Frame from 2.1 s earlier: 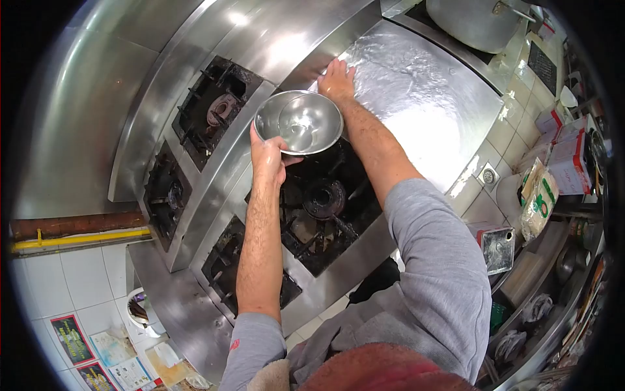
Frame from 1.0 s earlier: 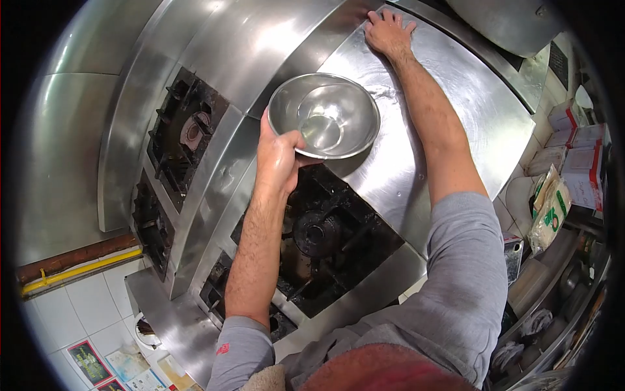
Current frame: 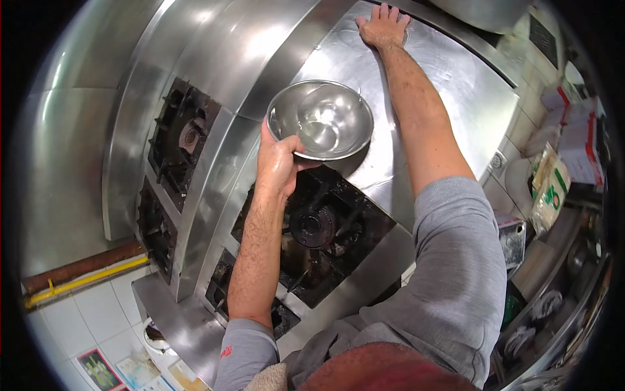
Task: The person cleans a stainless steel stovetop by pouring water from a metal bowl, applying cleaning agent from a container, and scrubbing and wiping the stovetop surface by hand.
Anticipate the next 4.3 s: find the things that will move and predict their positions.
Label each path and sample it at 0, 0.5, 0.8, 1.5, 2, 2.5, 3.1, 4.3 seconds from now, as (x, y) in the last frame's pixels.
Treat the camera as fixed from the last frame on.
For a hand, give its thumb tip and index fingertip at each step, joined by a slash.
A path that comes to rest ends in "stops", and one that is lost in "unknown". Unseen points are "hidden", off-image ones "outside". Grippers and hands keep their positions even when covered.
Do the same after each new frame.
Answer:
small stainless steel bowl: (320, 120) (384, 213) (420, 314) (454, 291) outside (210, 390) (232, 324) outside
left hand: (304, 147)/(284, 110) (354, 239)/(347, 186) (388, 319)/(395, 284) (313, 371)/(312, 360) outside outside (231, 330)/(227, 327) outside
right hand: (366, 19)/(377, 5) (455, 206)/(480, 166) (423, 341)/(437, 332) (442, 304)/(465, 284) outside outside outside outside

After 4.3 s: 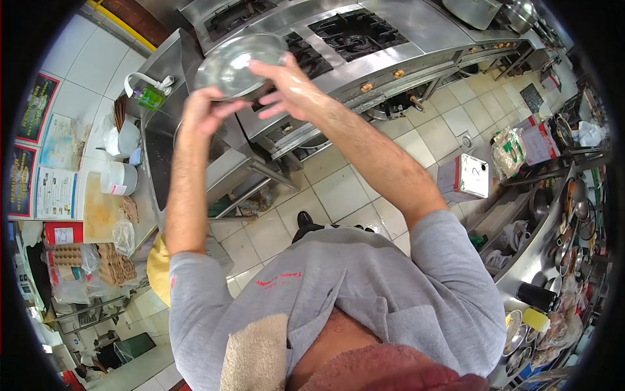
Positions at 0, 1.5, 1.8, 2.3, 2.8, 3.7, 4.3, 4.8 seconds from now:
small stainless steel bowl: (241, 65) (291, 28) (264, 38) (245, 74) (323, 157) (323, 163) (406, 125) (391, 118)
left hand: (221, 92)/(231, 79) (282, 49)/(279, 41) (251, 62)/(248, 57) (248, 102)/(232, 97) (278, 153)/(278, 143) (274, 153)/(274, 155) (290, 185)/(287, 186) (304, 186)/(297, 184)
right hand: (250, 66)/(275, 59) (303, 30)/(305, 21) (276, 38)/(275, 26) (262, 72)/(257, 58) (343, 152)/(329, 131) (337, 157)/(326, 138) (420, 135)/(420, 120) (401, 128)/(398, 122)

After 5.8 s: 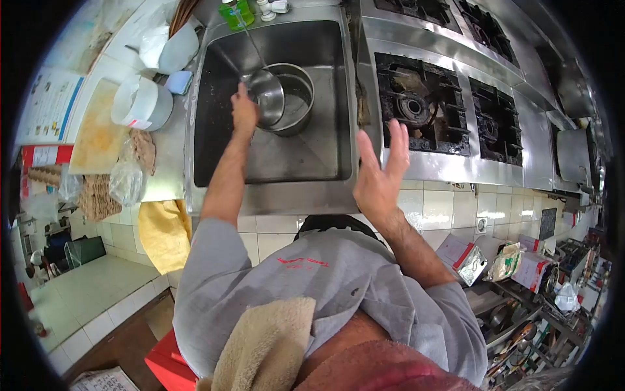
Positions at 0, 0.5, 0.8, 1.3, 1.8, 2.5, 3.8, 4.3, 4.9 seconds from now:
small stainless steel bowl: (264, 98) (288, 106) (279, 83) (217, 154) (185, 112) (231, 109) (503, 208) (509, 173) (501, 213)
left hand: (250, 104)/(241, 83) (275, 109)/(268, 105) (263, 97)/(259, 82) (204, 179)/(205, 159) (186, 124)/(182, 112) (248, 120)/(249, 108) (490, 166)/(485, 136) (481, 133)/(480, 119) (482, 185)/(496, 170)
right hand: (369, 158)/(357, 133) (378, 153)/(378, 126) (368, 148)/(363, 122) (236, 187)/(235, 170) (193, 133)/(200, 122) (238, 149)/(253, 141) (495, 228)/(505, 228) (506, 196)/(514, 193) (497, 232)/(503, 231)

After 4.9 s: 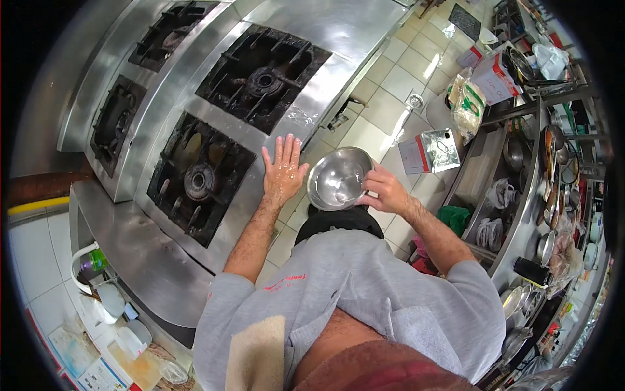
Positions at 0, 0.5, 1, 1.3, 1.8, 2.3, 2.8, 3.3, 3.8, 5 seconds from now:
small stainless steel bowl: (341, 179) (408, 81) (283, 241) (143, 343) (160, 271) (166, 248) (126, 275) (175, 346) (367, 224) (273, 252)
left hand: (306, 168)/(297, 140) (311, 159)/(307, 130) (251, 276)/(251, 262) (161, 365)/(148, 359) (164, 276)/(150, 275) (159, 258)/(157, 255) (134, 293)/(133, 284) (176, 351)/(173, 336) (320, 249)/(315, 239) (245, 247)/(217, 238)
right hand: (360, 203)/(366, 190) (411, 90)/(418, 88) (339, 263)/(339, 248) (226, 371)/(205, 384) (188, 320)/(168, 327) (179, 313)/(162, 317) (158, 327)/(143, 329) (210, 389)/(188, 320) (382, 235)/(382, 207) (297, 260)/(284, 221)

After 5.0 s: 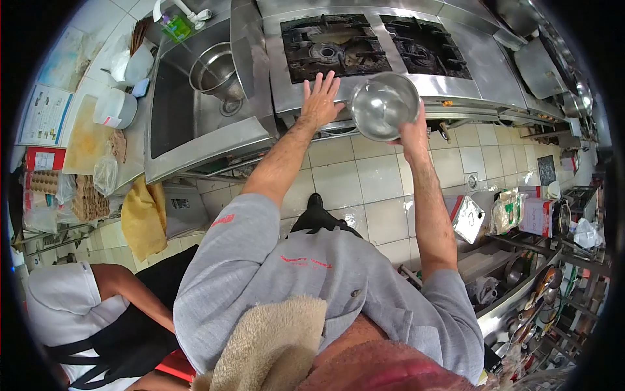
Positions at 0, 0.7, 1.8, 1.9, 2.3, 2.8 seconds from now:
small stainless steel bowl: (385, 106) (370, 151) (432, 139) (439, 132) (391, 41) (190, 76)
left hand: (336, 106)/(329, 77) (299, 157)/(296, 154) (197, 170)/(189, 165) (183, 163)/(174, 160) (153, 156)/(140, 146) (159, 86)/(156, 77)
right hand: (399, 123)/(415, 95) (389, 153)/(384, 138) (440, 151)/(443, 144) (444, 145)/(449, 140) (387, 80)/(425, 60) (199, 77)/(202, 60)

